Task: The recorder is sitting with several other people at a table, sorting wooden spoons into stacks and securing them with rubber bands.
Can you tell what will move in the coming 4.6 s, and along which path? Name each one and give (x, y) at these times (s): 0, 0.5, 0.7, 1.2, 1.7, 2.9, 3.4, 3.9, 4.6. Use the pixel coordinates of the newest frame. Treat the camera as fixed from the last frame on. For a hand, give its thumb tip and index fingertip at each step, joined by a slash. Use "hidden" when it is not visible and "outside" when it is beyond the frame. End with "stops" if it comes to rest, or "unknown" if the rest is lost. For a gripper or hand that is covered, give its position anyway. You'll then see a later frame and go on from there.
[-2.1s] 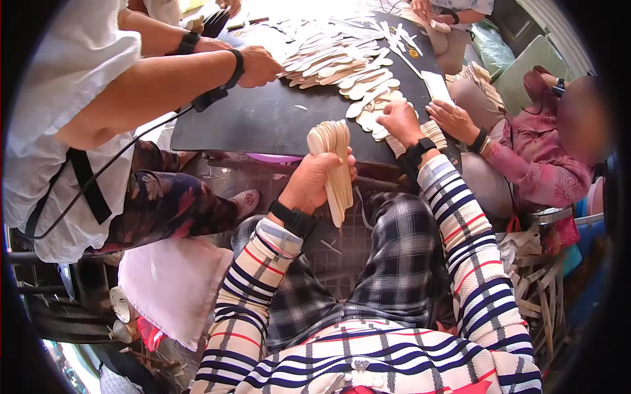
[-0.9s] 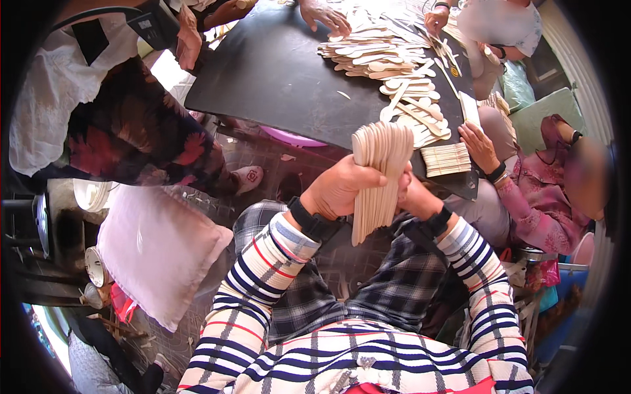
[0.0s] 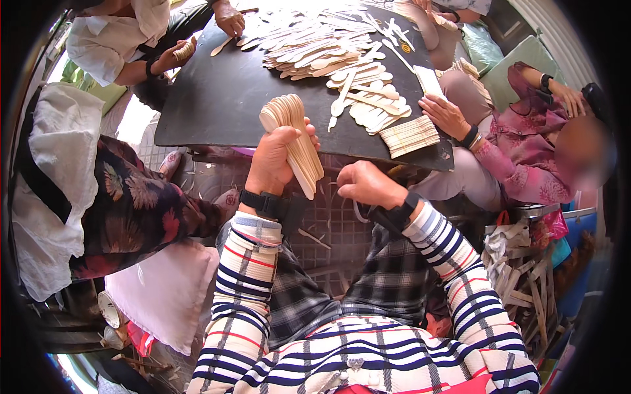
stack of wooden spoons: (294, 141) (304, 135) (302, 135) (299, 133) (327, 192) (376, 258) (376, 254) (362, 284) (353, 277)
wooden spoon: (374, 101) (370, 98) (369, 99) (389, 96) (400, 193) (407, 257) (397, 254) hidden hidden
left hand: (298, 132)/(307, 119) (308, 124)/(317, 113) (305, 124)/(314, 112) (301, 122)/(309, 110) (328, 187)/(345, 163) (382, 259)/(395, 236) (378, 260)/(391, 231) (368, 290)/(381, 261) (355, 277)/(369, 256)
right hand: (342, 193)/(341, 187) (392, 106)/(392, 103) (390, 106)/(393, 103) (412, 109)/(410, 111) (423, 182)/(418, 189) (414, 232)/(413, 239) (403, 227)/(397, 232) (386, 270)/(373, 234) (379, 250)/(368, 227)

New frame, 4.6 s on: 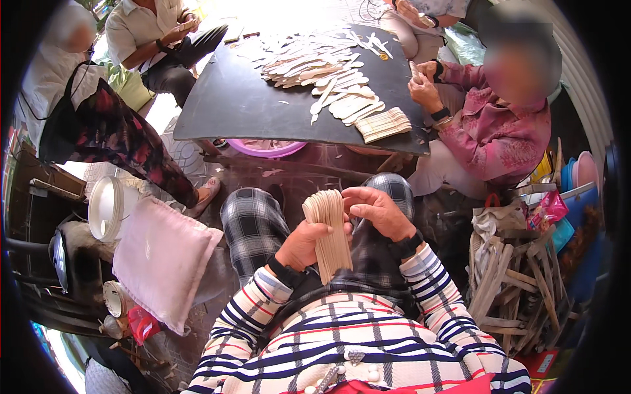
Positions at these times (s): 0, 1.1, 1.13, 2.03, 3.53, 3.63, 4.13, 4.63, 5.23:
stack of wooden spoons: (329, 232) (292, 119) (292, 119) (297, 120) (275, 116) stops
wooden spoon: hidden (358, 98) (359, 97) (315, 111) hidden hidden hidden hidden hidden
wooden spoon: (322, 98) (322, 98) (322, 98) (322, 98) (323, 109) (322, 110) (314, 86) (308, 114) (316, 120)
left hand: (329, 229)/(344, 216) (292, 107)/(296, 103) (291, 107)/(296, 103) (298, 120)/(307, 107) (275, 110)/(281, 101) (273, 109)/(279, 100) (271, 109)/(277, 99) (272, 104)/(285, 93) (275, 105)/(288, 97)
right hand: (352, 210)/(343, 195) (372, 97)/(372, 96) (372, 95)/(373, 96) (320, 98)/(320, 104) (331, 107)/(325, 106) (329, 106)/(326, 106) (320, 89)/(321, 91) (311, 109)/(306, 109) (314, 113)/(309, 112)

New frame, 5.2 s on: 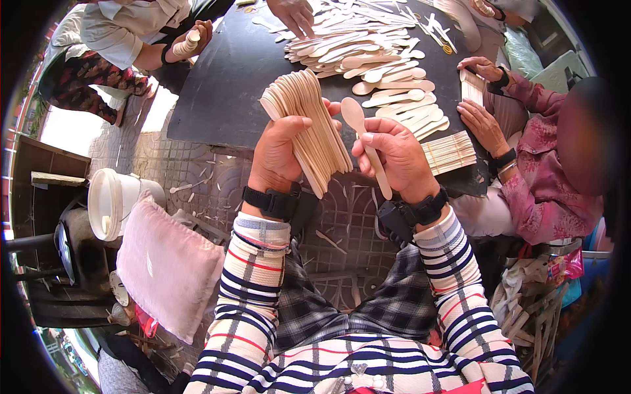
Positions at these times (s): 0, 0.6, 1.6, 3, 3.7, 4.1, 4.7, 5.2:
stack of wooden spoons: (309, 129) (341, 140) (349, 157) (323, 260) (256, 258) (261, 250) (267, 240) (330, 327)
wooden spoon: (367, 144) (365, 129) hidden hidden hidden hidden hidden hidden
left hand: (307, 119)/(328, 101) (344, 141)/(355, 117) (355, 155)/(368, 135) (321, 260)/(342, 232) (320, 249)/(332, 216) (344, 263)/(355, 236) (307, 271)/(314, 244) (327, 313)/(344, 295)
right hand: (366, 134)/(357, 127) (367, 128)/(363, 129) (372, 140)/(368, 128) (351, 226)/(345, 193) (261, 361)/(284, 326) (262, 366)/(296, 345) outside (316, 325)/(317, 290)

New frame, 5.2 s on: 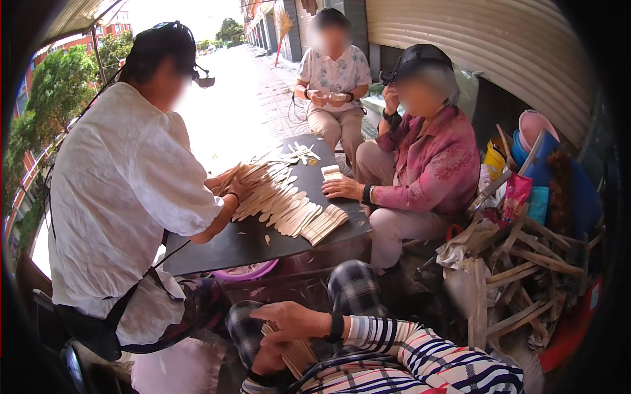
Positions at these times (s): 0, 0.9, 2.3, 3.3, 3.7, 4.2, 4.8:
stack of wooden spoons: (292, 352) (310, 363) (306, 358) (281, 326) (286, 308) (290, 305) (295, 289)
left hand: (294, 351)/(298, 332) (308, 355)/(318, 343) (304, 352)/(317, 339) (278, 328)/(288, 309) (284, 307)/(296, 290) (287, 303)/(301, 286) (304, 295)/(311, 280)
right hand: (266, 338)/(258, 313) (286, 352)/(283, 342) (289, 343)/(285, 329) (299, 354)/(292, 348) (301, 339)/(298, 338) (302, 335)/(298, 333) (296, 270)/(291, 258)

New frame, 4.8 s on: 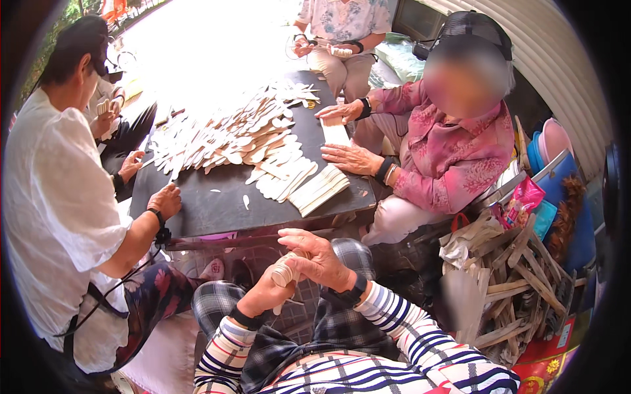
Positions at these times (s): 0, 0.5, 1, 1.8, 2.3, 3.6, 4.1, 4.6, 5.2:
stack of wooden spoons: (286, 278) (278, 249) (279, 247) (276, 223) (268, 228) (267, 218) (267, 218) (262, 221) (248, 224)
left hand: (295, 282)/(304, 264) (283, 254)/(294, 234) (290, 250)/(296, 239) (279, 231)/(288, 208) (270, 235)/(276, 211) (276, 220)/(278, 208) (277, 218)/(278, 207) (267, 222)/(270, 206) (253, 225)/(257, 207)
right hand: (289, 259)/(282, 239) (274, 223)/(274, 225) (276, 219)/(275, 222) unknown

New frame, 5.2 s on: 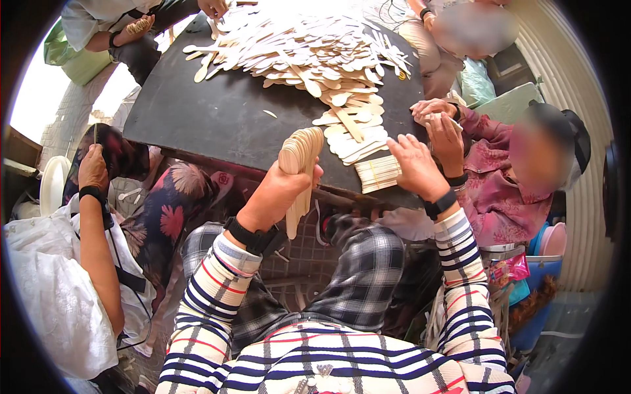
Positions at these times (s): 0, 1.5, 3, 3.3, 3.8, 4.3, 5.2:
stack of wooden spoons: (300, 175) (285, 185) (311, 211) (319, 256) (316, 279) (314, 288) (311, 295)
yellow rubber band: hidden hidden (337, 188) (340, 237) (344, 254) (340, 278) (332, 278)
left hand: (308, 180)/(319, 160) (291, 201)/(304, 169) (315, 215)/(334, 184) (320, 263)/(339, 236) (322, 286)/(339, 255) (320, 293)/(336, 266) (314, 301)/(329, 276)
right hand: (405, 164)/(393, 141) (410, 85)/(409, 84) (351, 189)/(346, 191) (349, 237)/(343, 236) (352, 253)/(350, 256) (358, 272)/(356, 273) (340, 271)/(338, 268)

